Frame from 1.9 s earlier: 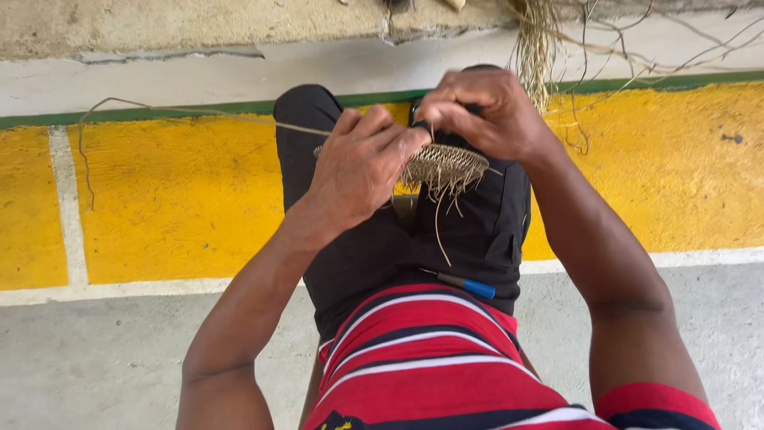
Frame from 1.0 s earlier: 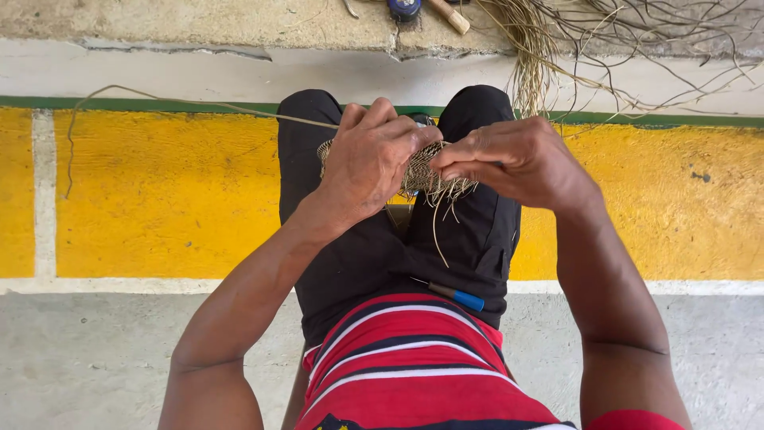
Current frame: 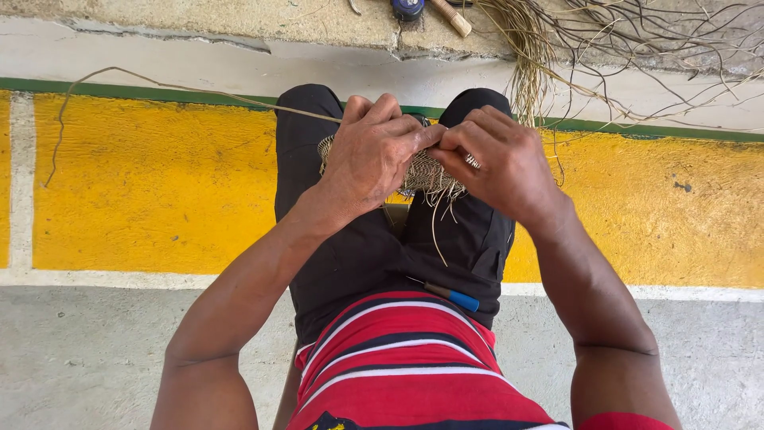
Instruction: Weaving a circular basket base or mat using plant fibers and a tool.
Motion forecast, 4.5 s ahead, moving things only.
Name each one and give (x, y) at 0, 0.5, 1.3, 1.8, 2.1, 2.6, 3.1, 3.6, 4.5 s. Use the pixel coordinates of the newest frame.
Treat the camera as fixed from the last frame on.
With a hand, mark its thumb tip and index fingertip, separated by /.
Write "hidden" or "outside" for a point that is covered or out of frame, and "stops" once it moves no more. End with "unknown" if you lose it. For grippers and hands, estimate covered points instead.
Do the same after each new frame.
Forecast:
round woven fiber mat: (406, 165) (413, 172) (419, 173) (424, 193) (422, 193) (412, 190) (407, 189) (414, 192) (417, 190)
left hand: (418, 149)/(440, 129) (422, 156)/(452, 146) (429, 178)/(450, 166) (434, 165)/(444, 157) (428, 166)/(439, 161) (417, 159)/(444, 145) (419, 164)/(449, 145) (425, 178)/(458, 164) (416, 174)/(452, 152)
right hand: (439, 155)/(452, 148) (439, 141)/(434, 130) (478, 25)/(494, 55) (446, 132)/(464, 148) (454, 127)/(472, 141) (462, 168)/(454, 152) (452, 168)/(464, 156) (467, 147)/(451, 136) (453, 185)/(456, 172)

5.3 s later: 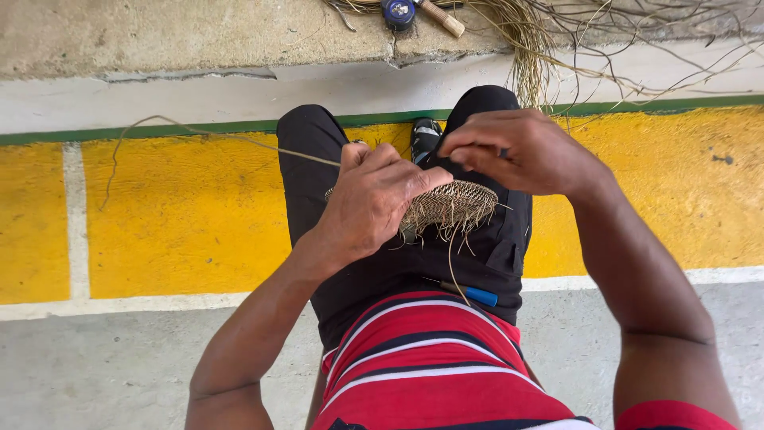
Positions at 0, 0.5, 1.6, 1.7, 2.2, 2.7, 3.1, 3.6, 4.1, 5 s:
round woven fiber mat: (415, 203) (423, 201) (418, 195) (413, 196) (410, 197) (417, 199) (418, 209) (409, 223) (406, 224) (416, 201)
left hand: (418, 192)/(452, 173) (418, 193)/(430, 165) (412, 180)/(417, 170) (415, 178)/(419, 155) (407, 176)/(409, 157) (411, 172)/(417, 155) (437, 213)/(424, 169) (392, 228)/(375, 214) (399, 270)/(385, 256) (403, 211)/(405, 199)
right hand: (455, 162)/(446, 149) (436, 120)/(428, 120) (430, 166)/(432, 159) (433, 186)/(429, 166) (438, 177)/(427, 162) (437, 171)/(430, 159) (440, 197)/(431, 184) (444, 242)/(438, 232) (453, 252)/(439, 238) (440, 225)/(437, 218)

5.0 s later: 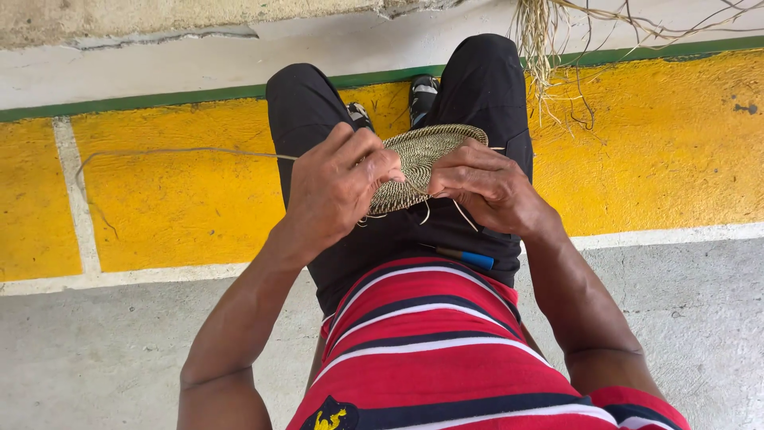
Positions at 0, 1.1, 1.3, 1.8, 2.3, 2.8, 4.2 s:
round woven fiber mat: (412, 167) (408, 145) (407, 146) (409, 147) (407, 144) (405, 141) (407, 166)
blue-handled awl: (463, 256) (463, 256) (447, 273) (467, 189) (448, 180) (438, 173) (418, 65)
left hand: (398, 179)/(399, 165) (403, 116)/(393, 116) (399, 111)/(394, 111) (405, 121)/(402, 115) (404, 127)/(401, 118) (395, 130)/(401, 124) (330, 22)/(325, 24)
right hand: (440, 192)/(436, 185) (449, 256)/(448, 246) (459, 280)/(456, 263) (458, 198)/(462, 162) (436, 182)/(441, 149) (428, 176)/(433, 139) outside

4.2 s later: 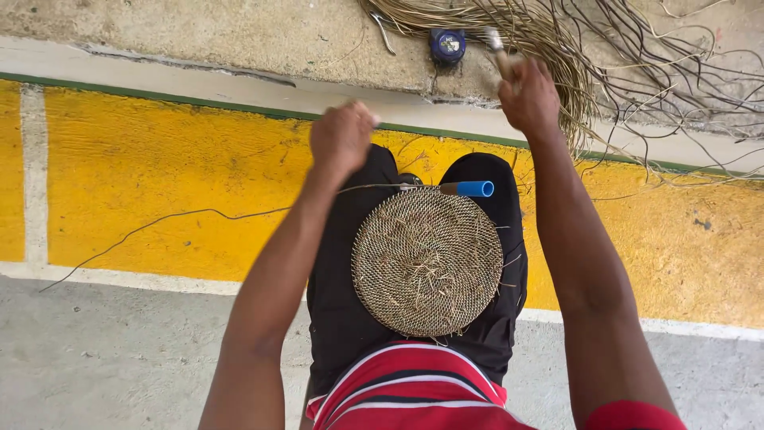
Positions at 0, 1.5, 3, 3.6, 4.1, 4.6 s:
wooden-handled knife: (501, 55) (588, 233) (503, 314) (507, 309) (515, 314) hidden
thin plant fiber strand: hidden (509, 215) (484, 318) (480, 334) (465, 340) (409, 320)
left hand: (372, 120)/(365, 118) (296, 214)/(218, 185) (477, 322)/(474, 316) (469, 330)/(474, 348) (455, 336)/(461, 358) (400, 316)/(409, 317)
right hand: (504, 87)/(514, 81) (542, 232)/(544, 231) (511, 327)/(497, 304) (494, 320)/(501, 296) (505, 321)/(504, 302) (456, 118)/(455, 95)

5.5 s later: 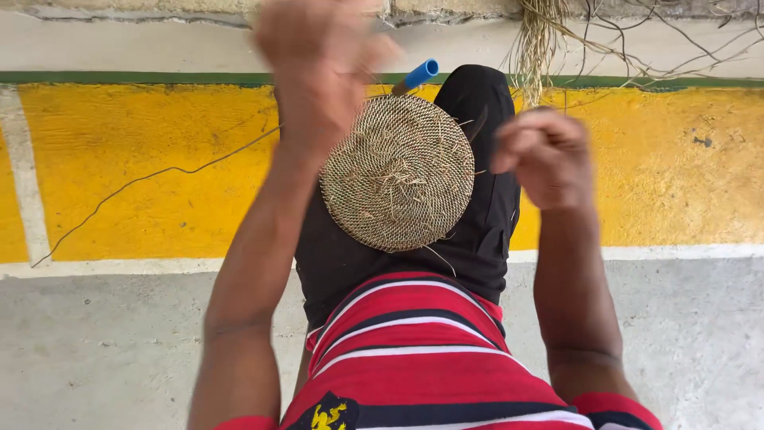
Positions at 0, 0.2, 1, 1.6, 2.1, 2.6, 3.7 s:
round woven fiber mat: (396, 173) (396, 173) (400, 179) (416, 133) (407, 138) (400, 154) (405, 174)
blue-handled awl: (413, 79) (413, 79) (477, 210) (454, 253) (445, 272) stops
thin plant fiber strand: (480, 124) (488, 128) (527, 147) (485, 363) (489, 287) (493, 201) (510, 202)
left hand: (380, 52)/(359, 9) (339, 46)/(339, 47) (440, 156)/(455, 127) (436, 120)/(438, 113) (420, 98)/(418, 102) (415, 129)/(414, 121) (429, 171)/(422, 155)
right hand: (527, 136)/(518, 135) (666, 134)/(647, 132) (498, 186)/(492, 186) (473, 259)/(471, 251) (479, 250)/(480, 243) (430, 149)/(441, 147) (446, 166)/(443, 152)

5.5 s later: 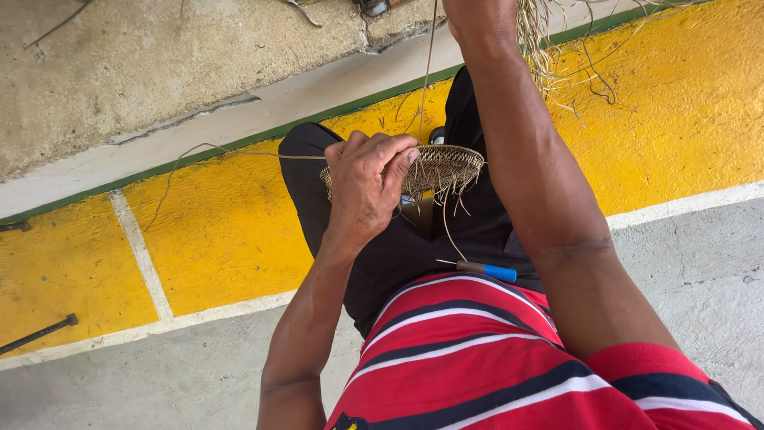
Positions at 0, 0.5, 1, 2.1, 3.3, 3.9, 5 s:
round woven fiber mat: (412, 170) (408, 169) (399, 169) (394, 167) (400, 198) (402, 198) (416, 177)
thin plant fiber strand: hidden hidden (424, 108) (440, 90) (483, 227) (484, 221) (402, 123)
left hand: (417, 154)/(416, 144) (415, 154)/(414, 144) (423, 158)/(414, 132) (425, 155)/(420, 116) (422, 204)/(425, 175) (423, 205)/(425, 170) (420, 183)/(425, 159)

